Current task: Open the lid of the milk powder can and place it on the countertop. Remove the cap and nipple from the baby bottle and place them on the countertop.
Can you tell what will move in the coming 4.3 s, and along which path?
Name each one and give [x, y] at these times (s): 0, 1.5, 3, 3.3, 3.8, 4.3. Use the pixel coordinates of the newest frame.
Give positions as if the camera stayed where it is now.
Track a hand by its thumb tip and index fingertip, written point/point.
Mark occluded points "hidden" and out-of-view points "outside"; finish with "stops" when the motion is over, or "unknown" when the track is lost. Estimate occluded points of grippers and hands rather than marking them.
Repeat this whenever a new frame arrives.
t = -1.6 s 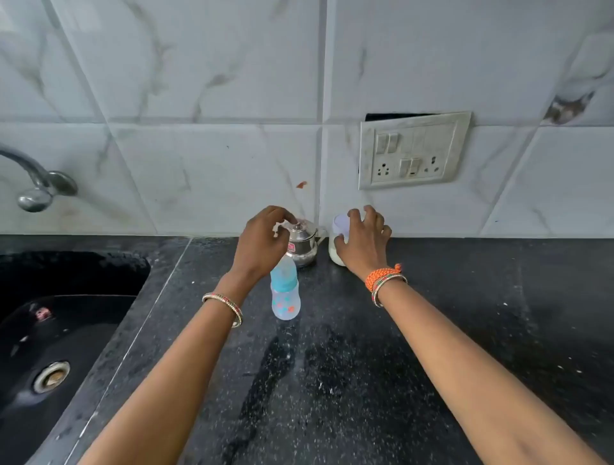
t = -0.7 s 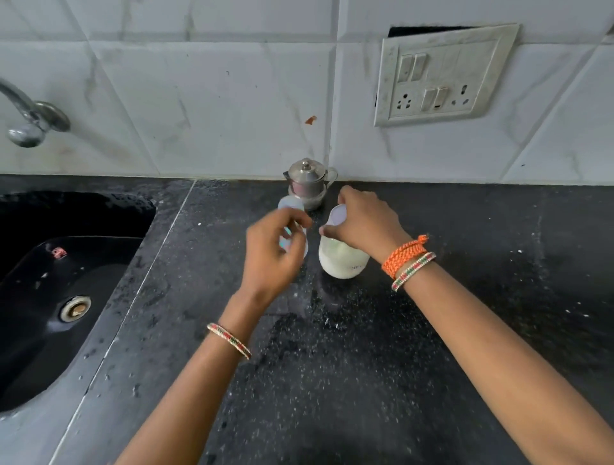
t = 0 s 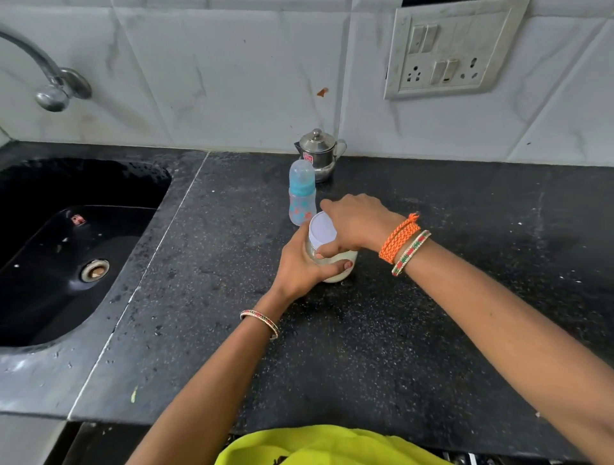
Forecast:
clear jar of milk powder: [335, 264] [334, 265] [351, 231] stops
round lavender jar lid: [327, 229] [329, 234] [356, 289] stops
translucent baby bottle: [302, 206] [302, 206] [302, 206] [302, 206] [265, 255] [264, 257]
clear dome bottle cap: [302, 173] [302, 173] [302, 173] [302, 173] [259, 214] [248, 219]
bottle nipple with blue ring: [302, 187] [302, 187] [302, 187] [288, 202] [261, 230] [259, 237]
left hand: [347, 265]/[325, 221] [345, 274]/[325, 222] [289, 239]/[288, 216] [301, 220]/[276, 193] [276, 244]/[261, 221] [267, 250]/[256, 225]
right hand: [317, 253]/[326, 215] [341, 255]/[312, 214] [330, 253]/[338, 245] [280, 188]/[289, 154] [262, 229]/[243, 217] [233, 228]/[253, 208]

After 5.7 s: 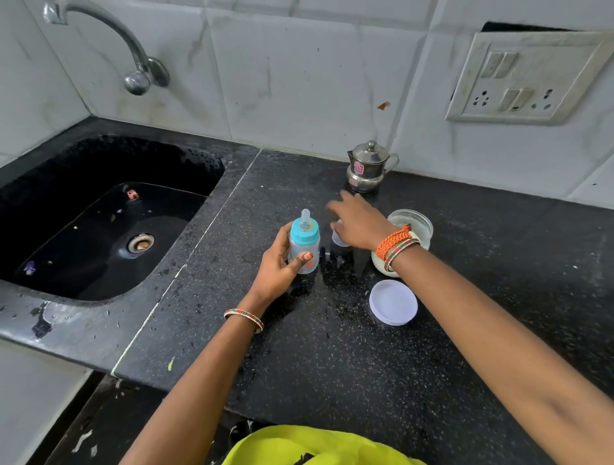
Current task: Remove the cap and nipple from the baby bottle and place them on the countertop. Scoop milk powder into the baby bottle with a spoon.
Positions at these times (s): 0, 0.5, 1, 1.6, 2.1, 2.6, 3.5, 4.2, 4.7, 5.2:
translucent baby bottle: [304, 255] [304, 254] [305, 255] [304, 259] [305, 257] [336, 224] [338, 252] [310, 253] [293, 257] [312, 262]
bottle nipple with blue ring: [305, 229] [301, 229] [302, 228] [301, 235] [312, 232] [351, 197] [343, 201] [333, 186] [337, 263] [361, 278]
left hand: [312, 254]/[304, 223] [313, 253]/[304, 230] [312, 256]/[304, 231] [308, 262]/[302, 237] [321, 258]/[320, 242] [351, 222]/[342, 207] [363, 249]/[360, 223] [333, 257]/[324, 237] [310, 271]/[291, 230] [302, 237]/[280, 213]
right hand: [336, 220]/[333, 212] [294, 234]/[299, 213] [291, 243]/[300, 219] [302, 246]/[293, 226] [295, 228]/[321, 218] [318, 192]/[329, 202] [318, 217]/[311, 177] [328, 184]/[323, 174] [336, 270]/[338, 252] [425, 216]/[427, 216]

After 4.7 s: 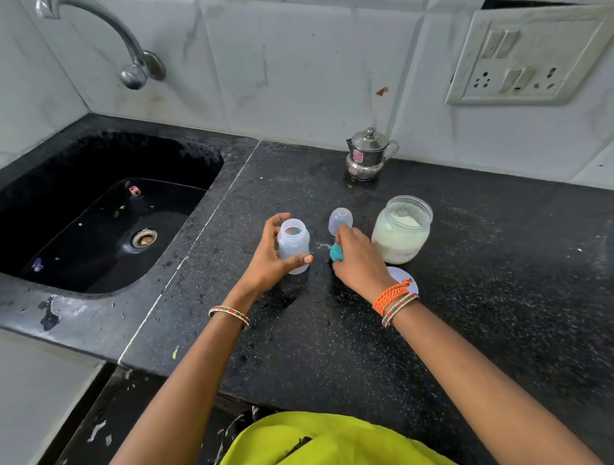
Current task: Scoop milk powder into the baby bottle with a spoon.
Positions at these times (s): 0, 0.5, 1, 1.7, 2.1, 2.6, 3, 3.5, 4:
translucent baby bottle: [294, 246] [310, 249] stops
bottle nipple with blue ring: [337, 251] [361, 264] stops
pale green measuring spoon: hidden hidden hidden [410, 208] [401, 219] [415, 209] [421, 214] [422, 217] [395, 190]
left hand: [311, 260]/[291, 220] [301, 225]/[278, 202] [394, 232]/[386, 188] [405, 239]/[396, 201] [405, 240]/[395, 202] [403, 239]/[394, 201] [403, 239]/[393, 200] [401, 240]/[391, 202] [328, 196]/[333, 169]
right hand: [337, 259]/[338, 241] [425, 202]/[428, 202] [411, 227]/[425, 206] [427, 198]/[429, 194] [406, 215]/[414, 217] [431, 199]/[438, 210] [441, 203]/[443, 212] [452, 207]/[449, 211] [419, 188]/[418, 205]

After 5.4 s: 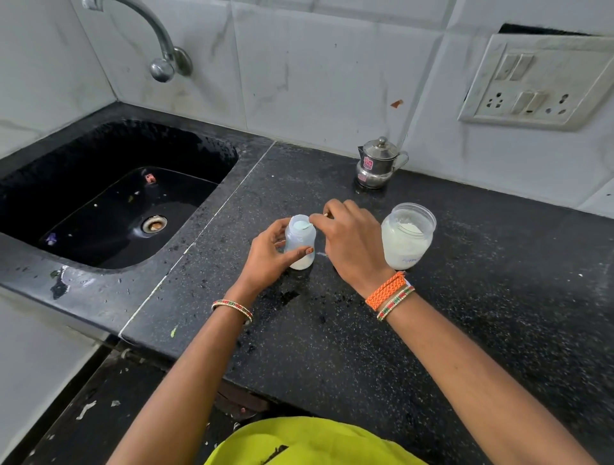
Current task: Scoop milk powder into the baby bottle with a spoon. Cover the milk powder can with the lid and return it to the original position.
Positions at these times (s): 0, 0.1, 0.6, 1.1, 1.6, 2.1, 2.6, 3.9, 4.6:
round lavender jar lid: [400, 290] [400, 290] [400, 290] [400, 290] [400, 290] [400, 290] [393, 287] [411, 216] [413, 216]
pale green measuring spoon: [306, 225] [306, 225] [307, 223] [339, 201] [421, 218] [398, 228] [398, 228] hidden hidden
left hand: [312, 249]/[301, 221] [311, 249]/[300, 220] [311, 251]/[299, 222] [313, 256]/[288, 214] [375, 233]/[382, 223] [364, 252]/[373, 243] [362, 274]/[371, 266] [411, 245]/[397, 212] [416, 248]/[402, 212]
right hand: [335, 226]/[322, 225] [334, 223]/[320, 222] [338, 223]/[320, 218] [376, 207]/[360, 200] [448, 219]/[450, 215] [438, 217]/[436, 214] [372, 300]/[408, 277] [390, 215]/[414, 196] [413, 209]/[430, 198]

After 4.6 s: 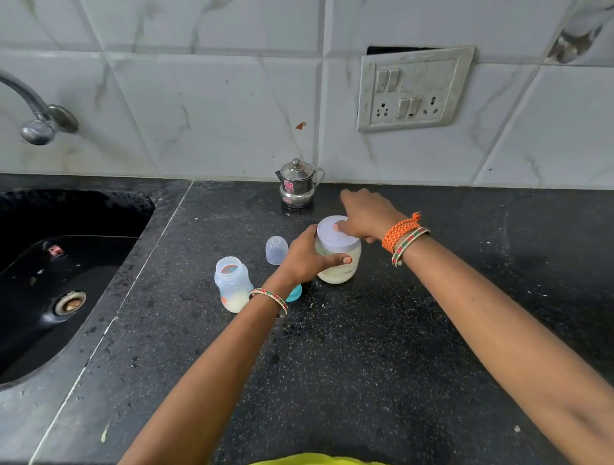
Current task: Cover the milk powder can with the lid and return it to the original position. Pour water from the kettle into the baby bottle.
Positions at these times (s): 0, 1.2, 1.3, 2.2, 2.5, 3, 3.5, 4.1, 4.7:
clear jar of milk powder: [338, 259] [339, 260] [339, 261] [337, 263] [354, 262] stops
round lavender jar lid: [336, 231] [335, 233] [334, 234] [335, 233] [350, 230] [362, 236] stops
translucent baby bottle: [233, 285] [233, 285] [233, 285] [233, 285] [233, 285] [233, 285] [233, 285] [233, 285] [228, 255]
small steel kettle: [297, 184] [297, 184] [297, 184] [297, 184] [297, 184] [297, 184] [296, 186] [285, 194] [285, 202]
left hand: [347, 259]/[328, 227] [346, 263]/[322, 231] [347, 262]/[322, 232] [347, 263]/[319, 240] [330, 252]/[316, 207] [260, 169]/[267, 158] [250, 191]/[258, 183] [226, 255]/[221, 227] [247, 259]/[226, 237]
right hand: [333, 224]/[347, 210] [335, 253]/[320, 219] [331, 253]/[321, 221] [317, 244]/[341, 216] [333, 241]/[360, 217] [311, 182]/[327, 164] [304, 191]/[314, 186] [306, 177]/[306, 180] [297, 167]/[298, 169]

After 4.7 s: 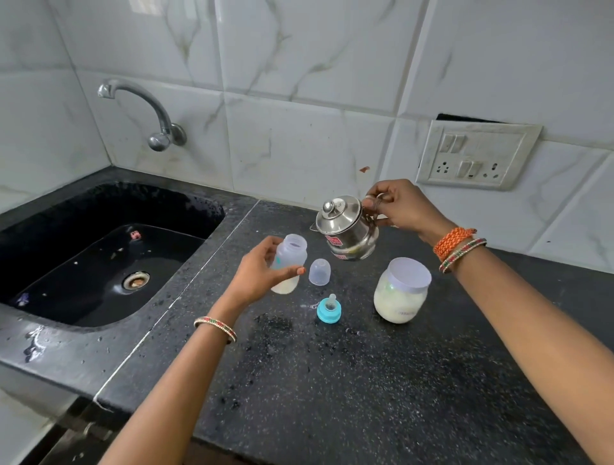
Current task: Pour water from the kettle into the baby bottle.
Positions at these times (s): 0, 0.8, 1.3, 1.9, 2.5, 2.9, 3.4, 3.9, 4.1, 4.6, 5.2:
translucent baby bottle: [288, 264] [315, 258] [316, 262] [319, 262] [323, 256] stops
small steel kettle: [346, 228] [374, 228] [381, 218] [383, 212] [380, 217] [383, 219] [382, 217] [385, 214] [385, 214] [385, 207] [386, 200]
left hand: [304, 270]/[288, 248] [329, 264]/[316, 237] [331, 269]/[317, 241] [332, 269]/[321, 240] [337, 261]/[323, 234] [340, 262]/[328, 235] [336, 262]/[322, 233] [344, 265]/[333, 236] [338, 262]/[336, 237] [337, 257]/[336, 236] [335, 253]/[334, 231]
right hand: [363, 201]/[364, 203] [373, 190]/[373, 186] [379, 176]/[378, 173] [377, 169]/[378, 168] [377, 174]/[376, 171] [378, 177]/[377, 173] [377, 177]/[375, 171] [380, 170]/[377, 164] [378, 173]/[376, 168] [379, 164]/[376, 159] [379, 153]/[377, 148]

